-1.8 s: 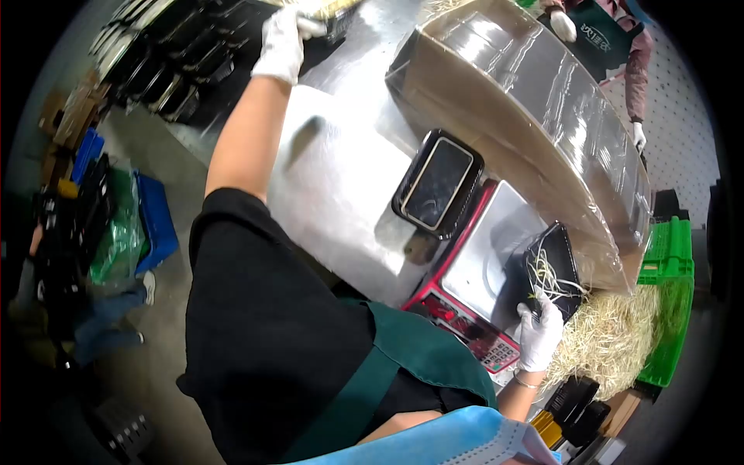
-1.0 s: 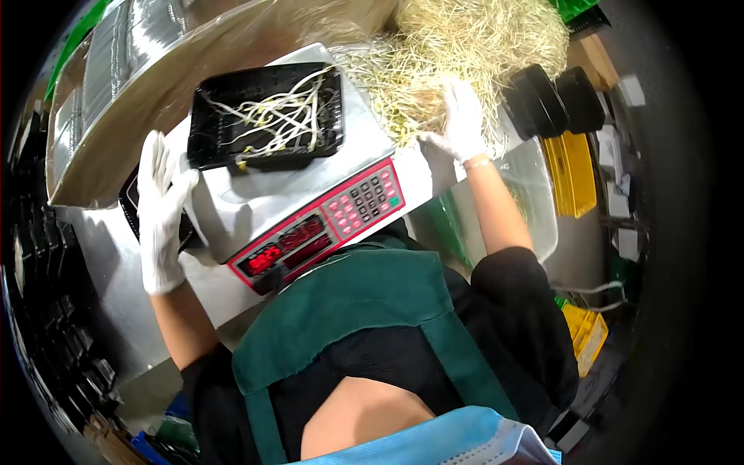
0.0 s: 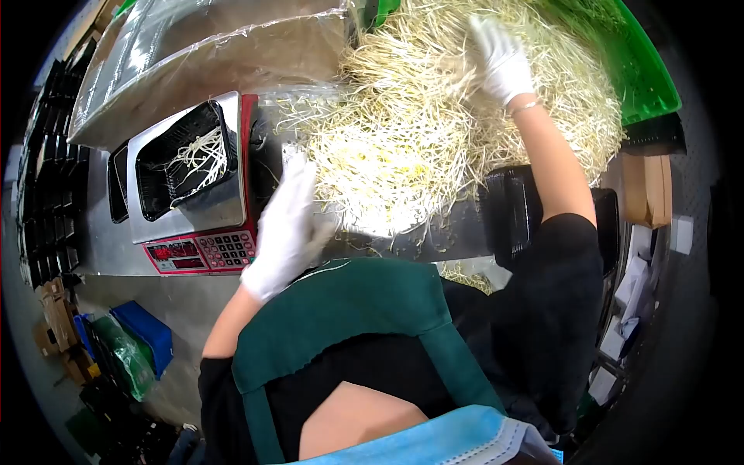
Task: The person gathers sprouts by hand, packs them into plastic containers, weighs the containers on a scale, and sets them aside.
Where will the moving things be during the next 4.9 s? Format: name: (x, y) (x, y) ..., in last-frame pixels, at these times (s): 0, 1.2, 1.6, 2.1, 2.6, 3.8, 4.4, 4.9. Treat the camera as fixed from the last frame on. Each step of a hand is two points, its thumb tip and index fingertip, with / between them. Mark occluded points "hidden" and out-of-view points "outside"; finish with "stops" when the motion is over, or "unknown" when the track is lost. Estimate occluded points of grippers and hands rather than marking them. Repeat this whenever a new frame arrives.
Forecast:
black plastic tray: (186, 160) (186, 160) (186, 160) (186, 160) (186, 160) (186, 160) (186, 160) (215, 120)
bunch of bean sprouts: (384, 169) (367, 192) (395, 183) (389, 177) (368, 205) (369, 164) (372, 158) (359, 140)
left hand: (325, 220)/(318, 167) (338, 210)/(352, 177) (356, 179)/(372, 136) (344, 155)/(355, 124) (341, 201)/(351, 174) (331, 166)/(337, 139) (301, 240)/(295, 176) (175, 162)/(159, 125)
right hand: (486, 58)/(468, 15) (357, 147)/(368, 88) (429, 131)/(463, 75) (537, 88)/(537, 67) (379, 115)/(391, 89) (430, 157)/(404, 108) (410, 145)/(414, 86) (403, 144)/(388, 105)

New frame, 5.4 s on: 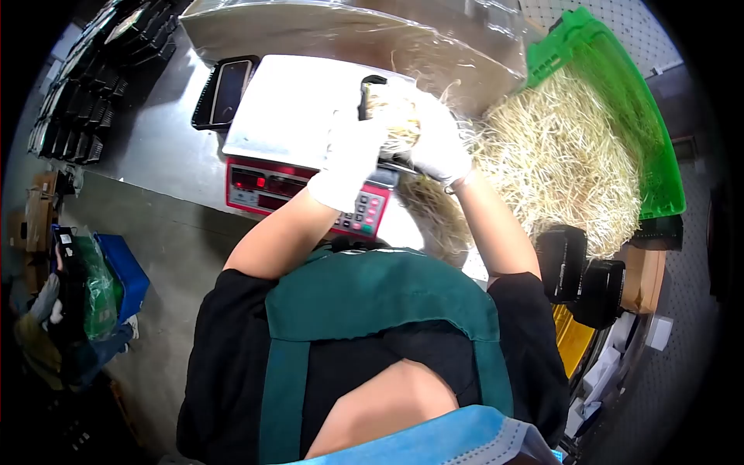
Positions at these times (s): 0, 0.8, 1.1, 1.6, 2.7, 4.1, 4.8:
black plastic tray: (393, 122) (378, 133) (374, 131) (390, 116) (385, 120) stops
bunch of bean sprouts: (394, 117) (395, 134) (372, 126) (408, 121) (381, 114) stops
bunch of bean sprouts: hidden hidden hidden (435, 187) (481, 183) (467, 198) (490, 185)
left hand: (382, 112)/(379, 92) (389, 138)/(380, 98) (321, 105)/(317, 75) (399, 126)/(410, 84) (466, 178)/(477, 163) (427, 216)/(427, 199) (476, 182)/(484, 167)
right hand: (380, 137)/(394, 87) (482, 135)/(479, 126) (408, 109)/(409, 89) (443, 216)/(459, 161) (490, 199)/(503, 157) (481, 218)/(484, 175) (511, 193)/(516, 170)

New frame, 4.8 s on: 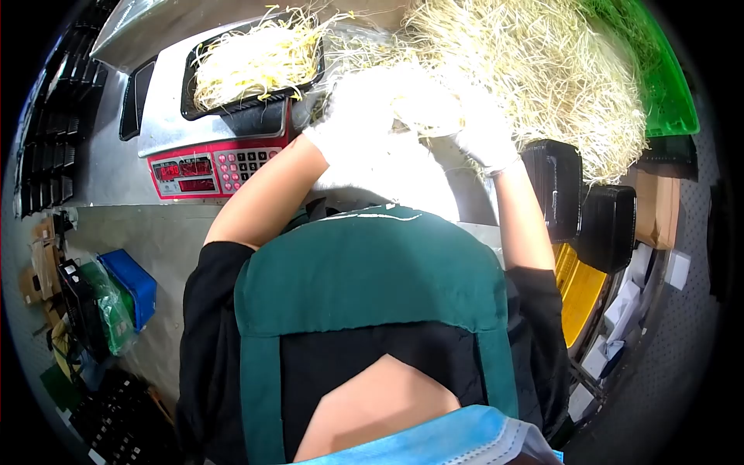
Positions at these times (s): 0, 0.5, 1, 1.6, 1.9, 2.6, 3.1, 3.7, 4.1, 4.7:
black plastic tray: (253, 66) (253, 66) (253, 66) (253, 66) (253, 66) (253, 66) (253, 66) (248, 65) (243, 67) (206, 77)
bunch of bean sprouts: (416, 100) (409, 117) (392, 148) (413, 120) (410, 114) (400, 103) (223, 17) (252, 50) (262, 49) (210, 73)
left hand: (395, 100)/(403, 80) (381, 155)/(389, 138) (402, 148)/(416, 119) (385, 120)/(394, 106) (396, 165)/(400, 136) (357, 122)/(352, 121) (156, 108)/(148, 80) (259, 92)/(238, 22) (255, 93)/(257, 40) (128, 94)/(125, 69)
right hand: (447, 104)/(449, 74) (443, 120)/(424, 83) (394, 173)/(413, 116) (460, 118)/(441, 89) (434, 118)/(434, 90) (437, 129)/(442, 103) (269, 30)/outside (292, 73)/(277, 14) (340, 29)/(335, 13) (435, 56)/(399, 21)

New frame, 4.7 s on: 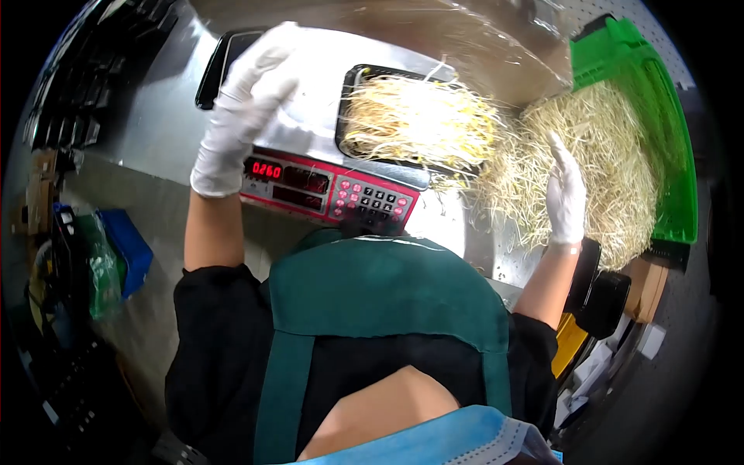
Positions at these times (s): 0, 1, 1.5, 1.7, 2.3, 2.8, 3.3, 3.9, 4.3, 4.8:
black plastic tray: (413, 120) (415, 126) (420, 133) (417, 130) (410, 129) (413, 136) (388, 129) (406, 114) (400, 111) (409, 112)
clear plastic lid: hidden hidden hidden hidden hidden hidden hidden hidden outside (621, 79)
bunch of bean sprouts: (418, 119) (442, 131) (447, 138) (424, 129) (441, 132) (421, 135) (409, 128) (420, 120) (427, 115) (412, 112)
left hand: (298, 74)/(289, 35) (423, 153)/(429, 86) (417, 173)/(424, 100) (383, 143)/(387, 78) (423, 151)/(428, 86) (388, 136)/(401, 70) (430, 164)/(433, 90) (422, 173)/(422, 80) (421, 148)/(434, 79) (366, 106)/(336, 19)
right hand: (554, 175)/(546, 140) (465, 178)/(472, 112) (515, 178)/(520, 161) (508, 185)/(537, 137) (478, 157)/(476, 122) (540, 194)/(544, 182) (422, 120)/(441, 82) (434, 89)/(446, 65) (475, 2)/outside (623, 64)/(639, 46)

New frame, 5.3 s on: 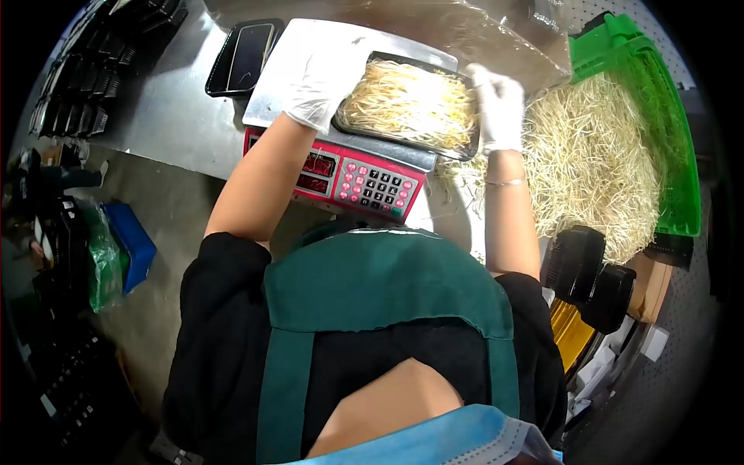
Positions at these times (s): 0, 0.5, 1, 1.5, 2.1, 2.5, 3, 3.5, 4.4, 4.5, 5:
black plastic tray: (407, 106) (390, 93) (399, 92) (397, 90) (158, 80) outside hidden hidden hidden hidden hidden
black plastic tray: (573, 263) (573, 263) (573, 263) (573, 259) (593, 190) (443, 77) (376, 81) (367, 81) (421, 83) (481, 128) (434, 108)
clear plastic lid: (409, 102) (392, 90) (398, 90) (396, 87) (156, 77) hidden hidden hidden hidden hidden hidden
bunch of bean sprouts: (408, 105) (390, 93) (397, 101) (397, 89) (156, 78) hidden hidden hidden hidden hidden hidden
small bunch of bean sprouts: hidden hidden hidden hidden hidden hidden hidden hidden (560, 155) (580, 162) (438, 112)
left hand: (377, 49)/(377, 40) (351, 38)/(349, 27) (394, 70)/(399, 40) (398, 140)/(410, 159) (150, 94)/(158, 86) outside outside (203, 64)/(219, 63) (371, 77)/(385, 28) (453, 104)/(472, 71) (391, 118)/(388, 75)
right hand: (473, 77)/(468, 81) (434, 66)/(453, 47) (404, 77)/(413, 34) (578, 245)/(584, 247) (560, 212)/(572, 201) (416, 126)/(395, 91) (314, 100)/(364, 44) (467, 184)/(519, 151) (567, 183)/(567, 153) (586, 191)/(589, 157) (526, 133)/(561, 98)

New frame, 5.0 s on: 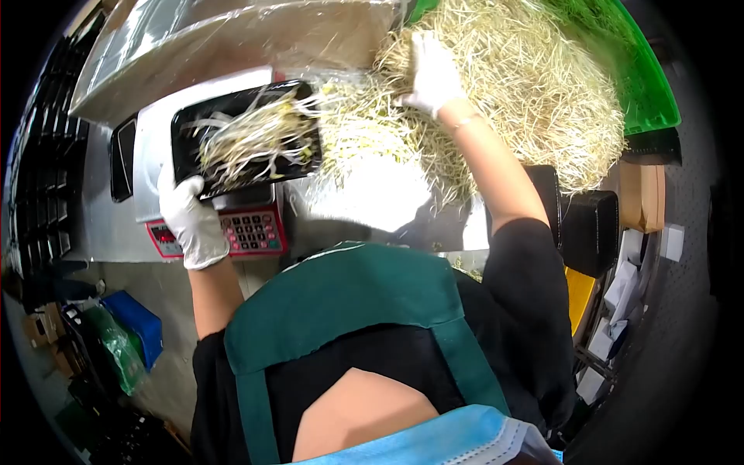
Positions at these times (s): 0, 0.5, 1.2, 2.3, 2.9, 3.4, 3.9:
black plastic tray: (246, 139) (234, 131) stops
small bunch of bean sprouts: (258, 137) (245, 125) stops
bunch of bean sprouts: hidden (437, 49) (368, 165) (389, 190) (382, 177) (382, 200) (398, 160)
left hand: (197, 183)/(186, 143) (139, 192)/(121, 176) (340, 211)/(335, 184) (360, 194)/(369, 158) (366, 172)/(359, 128) (361, 207)/(353, 170) (365, 154)/(357, 117)
right hand: (395, 92)/(418, 32) (426, 45)/(434, 31) (350, 154)/(347, 104) (374, 151)/(383, 113) (397, 180)/(407, 133) (395, 208)/(397, 168) (437, 154)/(428, 120)

